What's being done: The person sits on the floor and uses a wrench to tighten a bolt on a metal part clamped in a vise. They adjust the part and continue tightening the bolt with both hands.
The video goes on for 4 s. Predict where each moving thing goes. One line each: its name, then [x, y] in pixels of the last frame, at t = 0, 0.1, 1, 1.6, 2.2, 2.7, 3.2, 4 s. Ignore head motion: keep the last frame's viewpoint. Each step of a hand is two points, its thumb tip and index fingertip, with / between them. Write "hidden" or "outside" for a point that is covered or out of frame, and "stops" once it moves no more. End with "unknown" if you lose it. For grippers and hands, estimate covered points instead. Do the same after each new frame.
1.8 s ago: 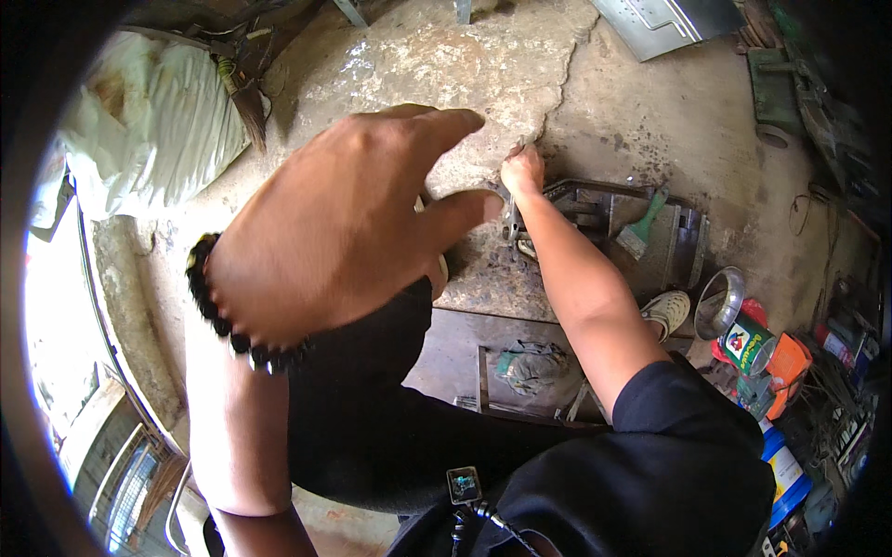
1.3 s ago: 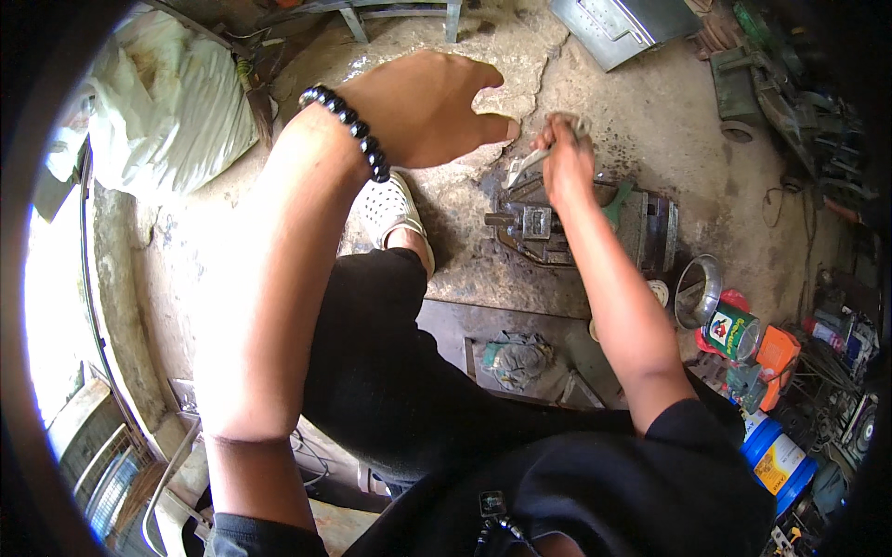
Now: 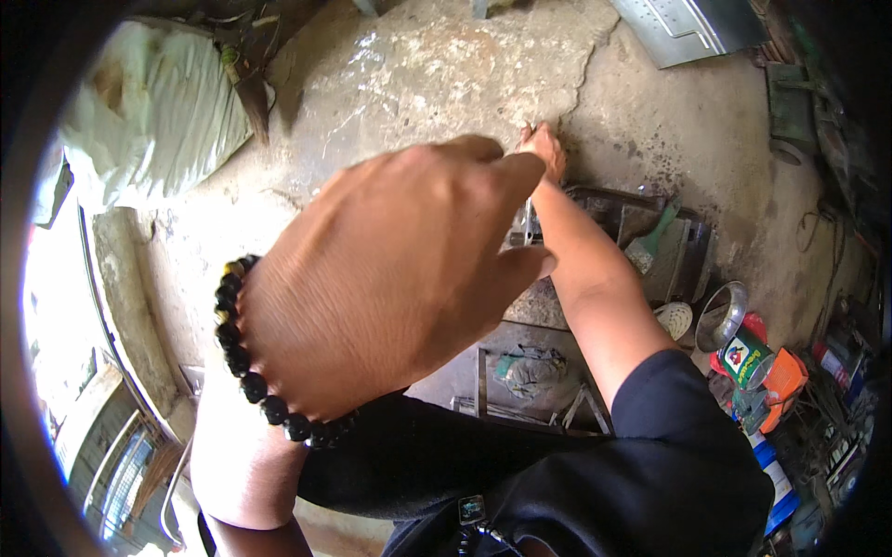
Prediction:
silver adjustable wrench: [528, 206] [531, 201] [538, 271] [545, 263] [521, 210] [572, 120] [552, 255] [518, 226]
left hand: [524, 256]/[508, 178] [520, 250]/[508, 166] [566, 248]/[529, 167] [557, 242]/[521, 177] [503, 254]/[496, 158] [521, 254]/[497, 148] [569, 248]/[542, 141] [526, 272]/[531, 174]
right hand: [525, 127]/[538, 137] [531, 127]/[539, 140] [527, 255]/[527, 258] [539, 245]/[535, 245] [519, 135]/[539, 145] [580, 84]/[568, 90] [555, 236]/[546, 226] [506, 139]/[547, 117]

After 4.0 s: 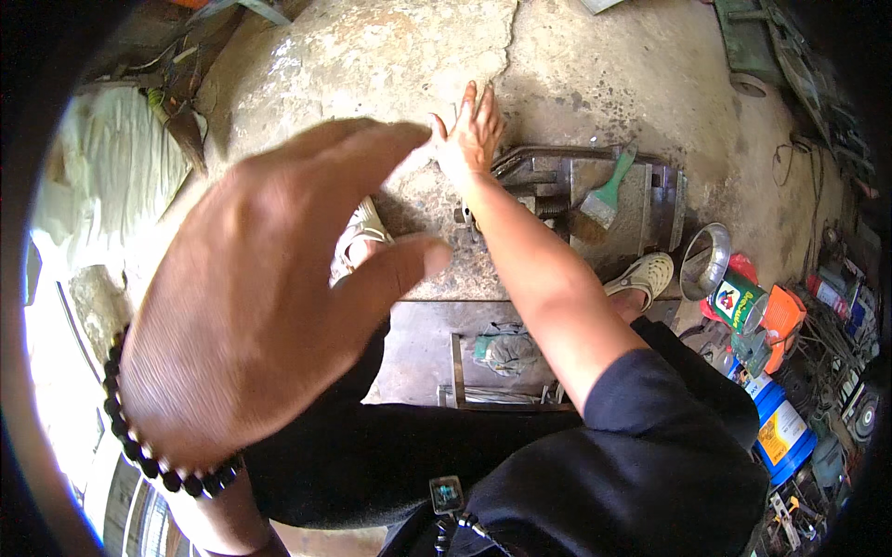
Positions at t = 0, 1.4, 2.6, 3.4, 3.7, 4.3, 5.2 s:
silver adjustable wrench: [464, 202] hidden [467, 193] [477, 152] [525, 168] [687, 377] [628, 348]
left hand: [410, 257]/[401, 143] [420, 253]/[392, 137] [431, 249]/[418, 143] [441, 231]/[408, 118] [441, 211]/[412, 115] [540, 274]/[572, 198] [603, 343]/[594, 329]
right hand: [435, 115]/[475, 83] [392, 186]/[395, 176] [452, 110]/[478, 104] [475, 125]/[485, 131] [539, 148]/[541, 143] [700, 385]/[693, 366] [653, 390]/[662, 357]

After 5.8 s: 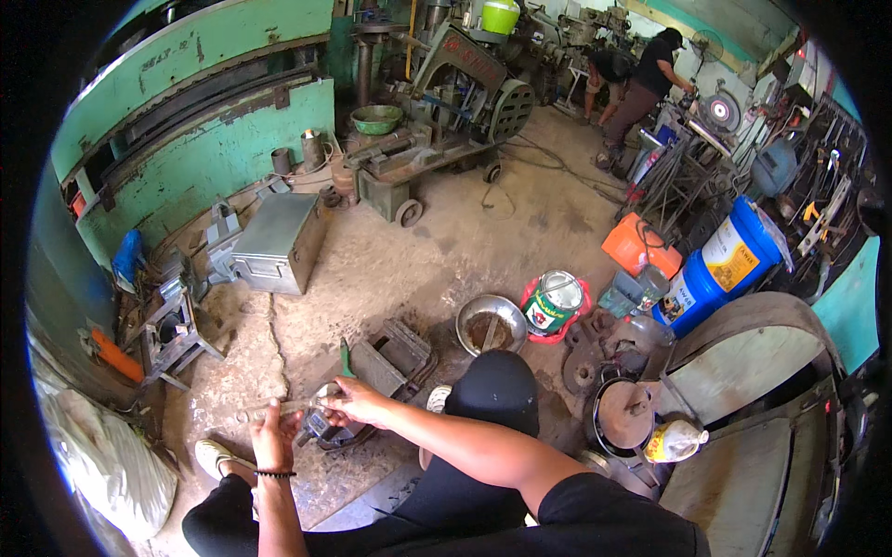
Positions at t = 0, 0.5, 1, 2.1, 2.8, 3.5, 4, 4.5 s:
silver adjustable wrench: [290, 408] [330, 414] [292, 403] [280, 399] [295, 457] stops
left hand: [272, 399]/[284, 401] [328, 433]/[321, 425] [297, 398]/[304, 415] [285, 395]/[299, 413] [299, 455]/[299, 470] stops
right hand: [323, 398]/[322, 395] [336, 417]/[330, 407] [357, 321]/[352, 297] [364, 323]/[367, 309] [367, 330]/[370, 310] [366, 332]/[364, 316] [371, 333]/[368, 317] [374, 334]/[374, 319]

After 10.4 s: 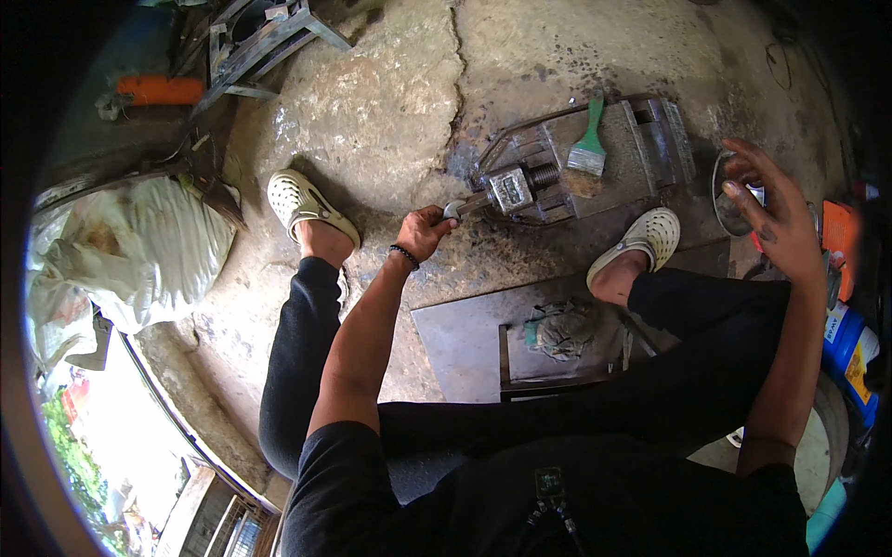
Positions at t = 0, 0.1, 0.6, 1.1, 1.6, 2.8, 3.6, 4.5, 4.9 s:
silver adjustable wrench: [449, 213] [448, 212] [446, 212] [449, 213] [451, 220] [417, 233] [427, 240] [425, 226] [430, 230]
left hand: [452, 225]/[446, 224] [450, 225]/[445, 226] [450, 228]/[434, 199] [450, 224]/[441, 194] [459, 227]/[448, 190] [452, 195]/[435, 223] [427, 257]/[420, 236] [414, 235]/[410, 235] [413, 234]/[406, 237]
right hand: [728, 187]/[727, 144] [729, 190]/[727, 147] [733, 200]/[733, 153] [720, 194]/[718, 147] [489, 269]/[504, 271] [447, 211]/[441, 217] [448, 201]/[445, 206] [467, 184]/[462, 189] [476, 191]/[465, 200]

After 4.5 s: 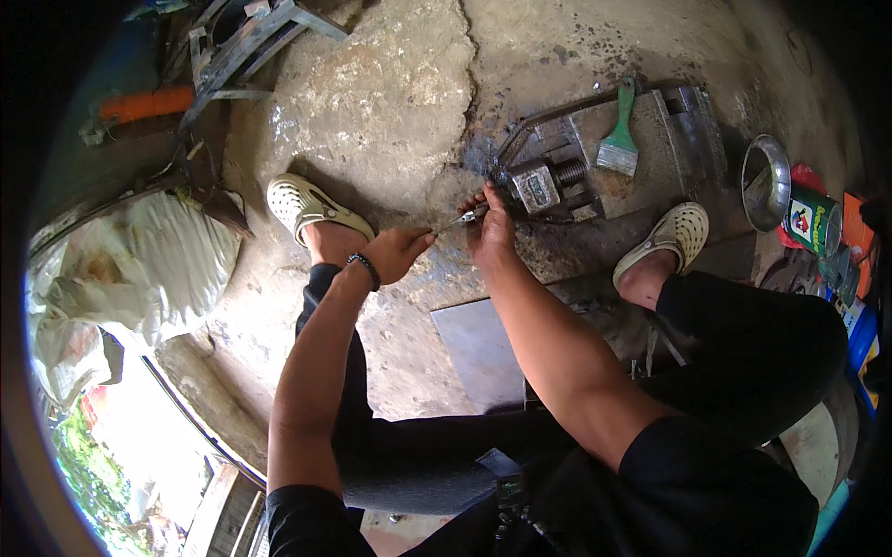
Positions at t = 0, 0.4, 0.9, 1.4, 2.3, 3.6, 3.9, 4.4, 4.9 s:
silver adjustable wrench: [442, 227] [447, 228] [460, 215] [459, 217] [448, 217] [424, 202] [440, 210] [459, 232] [451, 228]
left hand: [430, 239]/[426, 236] [429, 237]/[422, 239] [450, 224]/[444, 223] [459, 223]/[442, 224] [463, 204]/[434, 226] [440, 207]/[442, 199] [414, 215]/[413, 204] [449, 243]/[440, 245] [449, 235]/[439, 236]
right hand: [486, 179]/[480, 184] [494, 182]/[483, 193] [507, 169]/[491, 186] [482, 212]/[479, 204] [476, 197]/[476, 217] [480, 207]/[471, 194] [487, 218]/[481, 210] [489, 233]/[492, 231] [468, 221]/[469, 215]

